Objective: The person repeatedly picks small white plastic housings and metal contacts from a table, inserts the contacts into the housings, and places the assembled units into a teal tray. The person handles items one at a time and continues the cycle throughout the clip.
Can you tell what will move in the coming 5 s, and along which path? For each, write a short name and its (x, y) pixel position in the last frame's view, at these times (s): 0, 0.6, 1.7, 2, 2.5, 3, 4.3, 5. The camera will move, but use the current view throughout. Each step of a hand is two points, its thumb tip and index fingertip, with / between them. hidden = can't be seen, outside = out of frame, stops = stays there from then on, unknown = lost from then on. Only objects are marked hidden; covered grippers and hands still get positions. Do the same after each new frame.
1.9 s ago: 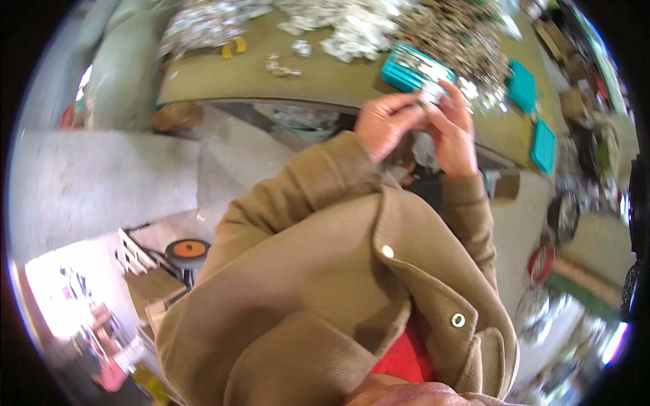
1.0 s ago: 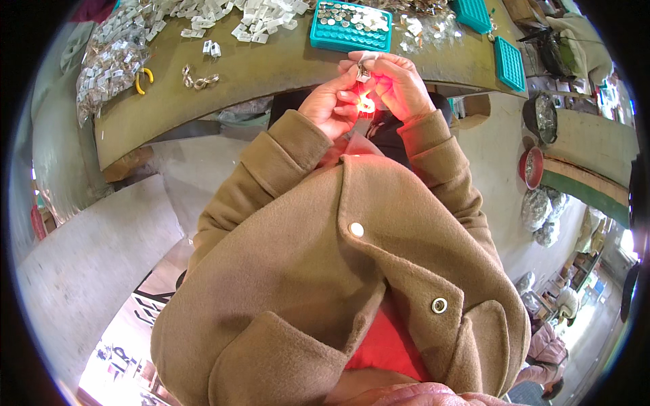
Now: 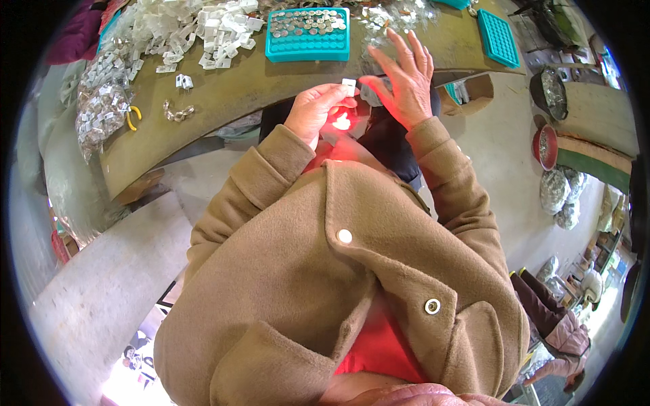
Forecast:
white battery housing with LED wire: (348, 86) (345, 81) (325, 82) (310, 86) (210, 70) (194, 88) (189, 95) (189, 95)
white hinged plastic housing: hidden hidden hidden hidden hidden (164, 70) (236, 43) (272, 62)
small clear plastic pull tab: hidden (374, 64) (333, 84) (316, 85) hidden hidden hidden hidden
left hand: (342, 86)/(356, 89) (331, 77)/(349, 83) (318, 78)/(328, 84) (302, 82)/(310, 87) (220, 72)/(211, 70) (205, 90)/(191, 85) (223, 48)/(232, 43) (267, 67)/(274, 61)
right hand: (366, 78)/(373, 52) (382, 62)/(379, 62) (339, 82)/(336, 77) (321, 82)/(319, 81) (292, 29)/(293, 26) (175, 66)/(163, 65) (241, 39)/(233, 32) outside

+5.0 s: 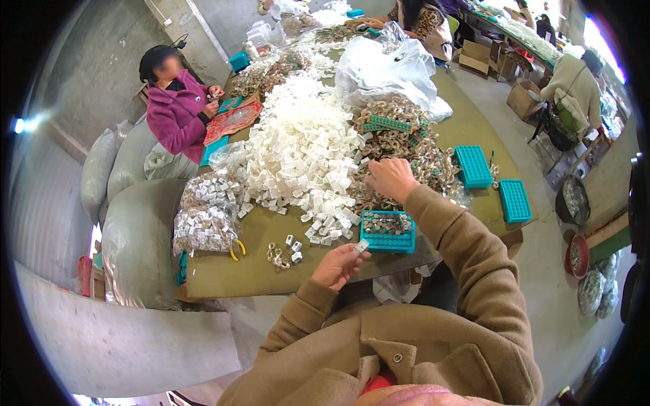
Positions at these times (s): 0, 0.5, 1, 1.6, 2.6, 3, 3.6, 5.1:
white hinged plastic housing: (361, 248) (358, 265) (357, 240) (364, 246) (380, 260) (375, 260) (376, 264) (397, 241)
coiled LED wire with contact board: hidden (369, 160) (358, 199) (370, 256) (403, 277) (381, 278) (395, 269) (412, 273)
left hand: (357, 251)/(361, 247) (362, 256)/(366, 254) (348, 230)/(360, 224) (357, 235)/(360, 238) (393, 257)/(396, 259) (388, 259)/(386, 261) (389, 260)/(388, 259) (394, 251)/(394, 234)
right hand: (375, 175)/(378, 173) (372, 165)/(372, 160) (356, 195)/(352, 180) (390, 250)/(380, 240) (406, 251)/(400, 248) (404, 254)/(398, 248) (396, 254)/(397, 253) (410, 252)/(406, 252)

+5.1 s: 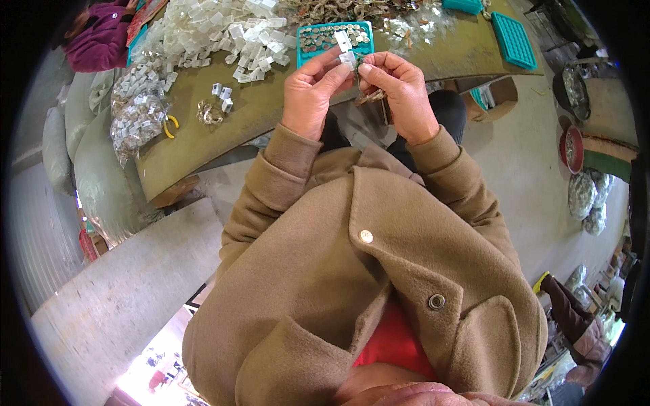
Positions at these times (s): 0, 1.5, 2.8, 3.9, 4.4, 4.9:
white hinged plastic housing: (346, 55) (335, 69) (343, 81) (341, 68) stops
coiled LED wire with contact board: (373, 96) (355, 91) (364, 97) (353, 98) (351, 101) (348, 105)
silver button cell battery: hidden hidden hidden (358, 43) (349, 47) (339, 75)
left hand: (343, 68)/(341, 48) (334, 71)/(337, 67) (343, 87)/(352, 83) (337, 76)/(347, 71) (333, 79)/(343, 73) (338, 82)/(344, 74)
right hand: (365, 66)/(361, 67) (354, 79)/(353, 67) (386, 48)/(385, 45) (367, 43)/(361, 38) (356, 54)/(355, 48) (344, 78)/(348, 72)

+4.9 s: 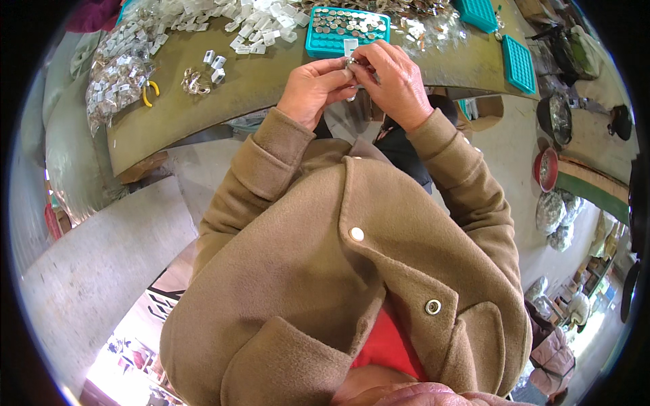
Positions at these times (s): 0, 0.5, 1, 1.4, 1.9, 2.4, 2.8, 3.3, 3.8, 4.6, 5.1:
white hinged plastic housing: (350, 55) (350, 56) (345, 57) (344, 53) (349, 58) (359, 61) (374, 76) (382, 86) (386, 94) (375, 90) (380, 76)
coiled LED wire with contact board: (351, 94) (349, 93) (350, 95) (347, 95) (357, 101) (367, 106) (376, 110) (386, 111) (387, 118) (364, 123) (366, 114)
silver button cell battery: hidden hidden (364, 31) (349, 61) (347, 71) (357, 69) (371, 83) hidden hidden hidden hidden
small clear plastic pull tab: hidden hidden hidden hidden hidden hidden hidden hidden hidden (408, 77) (405, 63)
left hand: (346, 70)/(352, 63) (345, 66)/(351, 64) (341, 62)/(349, 67) (341, 64)/(350, 63) (348, 72)/(351, 63) (351, 72)/(362, 72) (356, 74)/(368, 77) (367, 79)/(374, 91) (385, 94)/(393, 96) (373, 89)/(384, 94) (366, 70)/(384, 79)
right hand: (356, 66)/(362, 61) (368, 64)/(363, 62) (372, 36)/(371, 32) (362, 56)/(362, 47) (359, 68)/(358, 63) (364, 58)/(356, 64) (381, 66)/(364, 68) (382, 95)/(382, 73) (411, 91)/(419, 68) (413, 82)/(414, 77) (412, 70)/(406, 67)

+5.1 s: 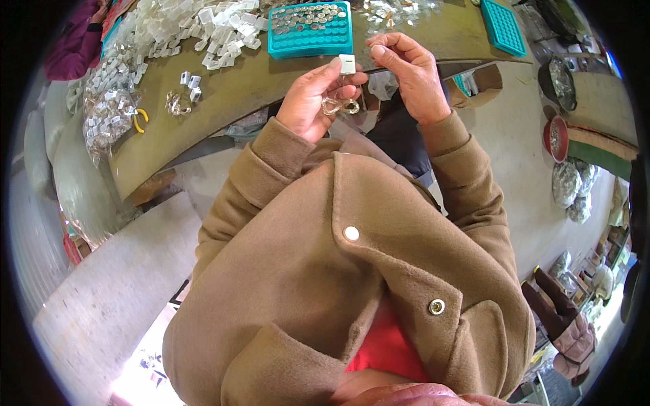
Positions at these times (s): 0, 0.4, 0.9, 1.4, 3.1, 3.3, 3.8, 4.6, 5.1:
white hinged plastic housing: (347, 64) (344, 68) (336, 74) (249, 51) (257, 66) (258, 73) (266, 76) (221, 63) (224, 72)
coiled LED wire with contact board: (340, 106) (342, 105) (328, 111) hidden (277, 77) (280, 81) hidden hidden (212, 97)
coiled LED wire with contact board: hidden hidden hidden outside (279, 87) (280, 93) (303, 61) (293, 88) (288, 96)
small clear plastic pull tab: (369, 45) (349, 65) (341, 73) hidden hidden hidden hidden hidden hidden
left hand: (331, 61)/(353, 66) (336, 63)/(351, 67) (326, 68)/(338, 77) (255, 52)/(259, 43) (267, 36)/(280, 40) (269, 42)/(275, 44) (296, 55)/(293, 51) (230, 60)/(225, 56) (177, 68)/(177, 66)
right hand: (377, 50)/(371, 49) (355, 66)/(354, 63) (348, 72)/(345, 67) outside (283, 25)/(273, 18) (291, 33)/(280, 21) (302, 48)/(303, 46) (290, 65)/(297, 66) (284, 65)/(288, 65)

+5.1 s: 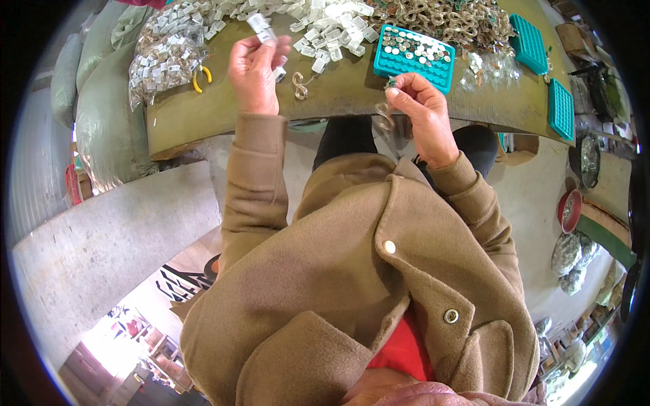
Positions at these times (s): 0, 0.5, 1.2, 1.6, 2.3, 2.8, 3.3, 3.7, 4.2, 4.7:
coiled LED wire with contact board: (386, 118) (419, 138) (423, 135) (420, 134) (421, 102) (416, 115) (401, 106) (414, 122) (403, 103) (402, 105)
white hinged plastic housing: (262, 28) (380, 93) (401, 81) (406, 80) (396, 81) (386, 77) (382, 74) (400, 96) (390, 73) (396, 70)
silver button cell battery: hidden hidden hidden hidden hidden hidden hidden (419, 54) (404, 51) (397, 81)
left hand: (275, 41)/(275, 39) (374, 86)/(381, 86) (397, 90)/(400, 74) (399, 92)/(402, 74) (394, 84)/(396, 79) (372, 78)/(387, 75) (378, 82)/(387, 80) (400, 102)/(406, 100) (387, 83)/(395, 80) (391, 83)/(397, 77)
right hand: (392, 88)/(395, 89) (401, 104)/(404, 98) (423, 96)/(419, 98) (418, 96)/(416, 99) (409, 97)/(408, 90) (410, 96)/(415, 91) (435, 79)/(437, 75) (422, 61)/(426, 58) (412, 58)/(411, 53) (405, 79)/(410, 72)

